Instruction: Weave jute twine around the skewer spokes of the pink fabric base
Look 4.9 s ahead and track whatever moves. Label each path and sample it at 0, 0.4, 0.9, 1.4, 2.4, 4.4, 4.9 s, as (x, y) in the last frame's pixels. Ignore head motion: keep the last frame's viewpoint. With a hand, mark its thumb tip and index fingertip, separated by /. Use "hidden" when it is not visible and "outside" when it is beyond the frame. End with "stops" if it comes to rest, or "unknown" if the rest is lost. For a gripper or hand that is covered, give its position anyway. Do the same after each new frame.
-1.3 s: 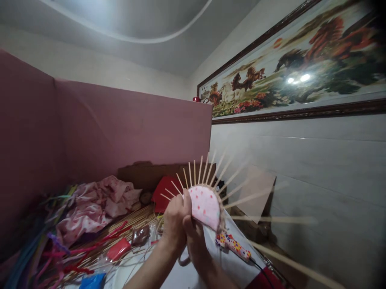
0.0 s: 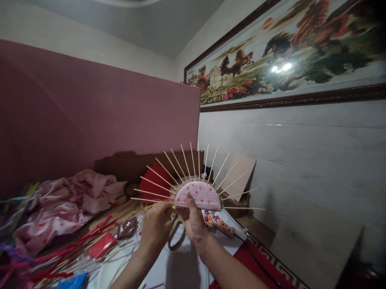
pink dotted fabric base with skewer spokes: (198, 195) (202, 195) (204, 191) (201, 191) (179, 208) (191, 198) (189, 199)
jute twine strand: (171, 209) (169, 205) (146, 195) (140, 197) (149, 209) (167, 208) (162, 200)
left hand: (171, 208)/(176, 209) (169, 205)/(173, 203) (145, 194)/(146, 195) (139, 199)/(140, 199) (150, 203)/(151, 203) (176, 211)/(178, 203) (161, 204)/(163, 199)
right hand: (189, 194)/(183, 195) (193, 192)/(189, 192) (197, 189)/(194, 192) (196, 190)/(191, 191) (174, 206)/(167, 213) (184, 197)/(180, 197) (182, 200)/(179, 201)

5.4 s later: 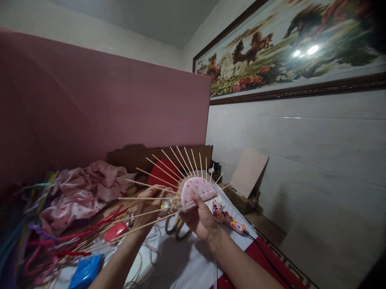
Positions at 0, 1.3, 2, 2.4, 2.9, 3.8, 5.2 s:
pink dotted fabric base with skewer spokes: (197, 193) (203, 190) (199, 191) (197, 193) (195, 194) (200, 191) (208, 190)
jute twine strand: (163, 190) (142, 187) (141, 188) (155, 191) (172, 194) (178, 199) (180, 196)
left hand: (166, 192)/(168, 190) (144, 190)/(143, 190) (144, 188)/(141, 189) unknown
right hand: (191, 192)/(186, 194) (195, 189)/(191, 191) (192, 193)/(189, 193) (191, 195)/(186, 196) (189, 195)/(183, 194) (195, 190)/(192, 190) (200, 188)/(197, 186)

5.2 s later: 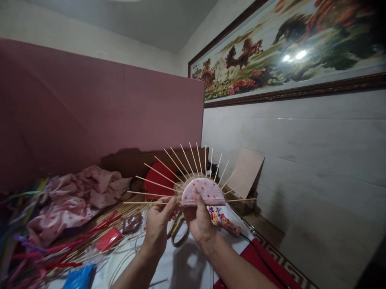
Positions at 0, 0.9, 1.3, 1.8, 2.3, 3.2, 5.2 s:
pink dotted fabric base with skewer spokes: (203, 193) (202, 194) (201, 192) (193, 195) (191, 197) (194, 194) (189, 200)
jute twine strand: (175, 200) (177, 206) (172, 196) (166, 201) (156, 198) (137, 191) hidden
left hand: (176, 200)/(176, 201) (179, 203)/(179, 206) (174, 201)/(174, 197) (175, 207)/(174, 210) (160, 200)/(161, 200) (136, 194)/(137, 192) unknown
right hand: (195, 191)/(191, 189) (194, 192)/(191, 191) (194, 191)/(191, 190) (187, 198)/(184, 195) (184, 199)/(180, 199) (186, 197)/(184, 197) (182, 203)/(180, 202)

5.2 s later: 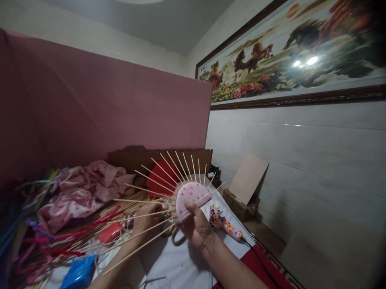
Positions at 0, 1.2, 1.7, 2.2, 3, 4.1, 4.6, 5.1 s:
pink dotted fabric base with skewer spokes: (192, 199) (208, 189) (204, 191) (204, 191) (206, 190) stops
jute twine strand: hidden hidden hidden (144, 210) (138, 205) (148, 205) (157, 200) (140, 201)
right hand: (184, 202)/(182, 201) (203, 189)/(199, 190) (199, 193)/(199, 194) (199, 194)/(197, 191) (202, 193)/(198, 188) stops

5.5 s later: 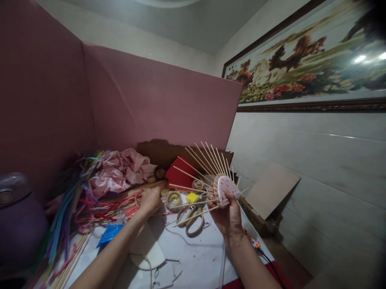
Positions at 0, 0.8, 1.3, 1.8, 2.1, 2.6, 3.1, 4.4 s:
pink dotted fabric base with skewer spokes: (227, 190) (226, 189) (228, 190) (227, 189) (228, 190) (227, 190) (227, 190) (219, 192)
jute twine strand: (160, 197) (151, 174) (159, 203) (168, 190) (162, 198) (162, 196) (153, 180) (193, 193)
roll of clear tape: (174, 201) (174, 201) (174, 201) (167, 181) (163, 188) (164, 193) (166, 197) (166, 197)
left hand: (158, 197)/(161, 196) (146, 176)/(151, 173) (155, 190)/(160, 190) (168, 186)/(167, 188) (161, 183)/(161, 183) (162, 193)/(163, 194) (155, 179)/(154, 182) (196, 198)/(198, 198)
right hand: (223, 191)/(220, 188) (223, 192)/(219, 184) (223, 192)/(219, 185) (223, 191)/(219, 185) (223, 191)/(218, 186) (223, 191)/(218, 186) (222, 191)/(218, 186) (214, 194)/(210, 191)

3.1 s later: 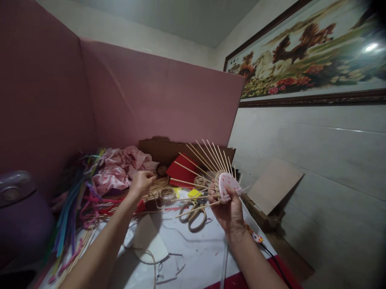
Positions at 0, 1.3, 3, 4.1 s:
pink dotted fabric base with skewer spokes: (229, 186) (221, 188) (213, 192) (205, 200)
jute twine strand: (155, 177) (194, 190) hidden (181, 183)
left hand: (157, 176)/(156, 179) (198, 194)/(199, 194) unknown
right hand: (224, 187)/(220, 182) (215, 190)/(211, 187) (209, 195)/(200, 191) (205, 209)/(193, 203)

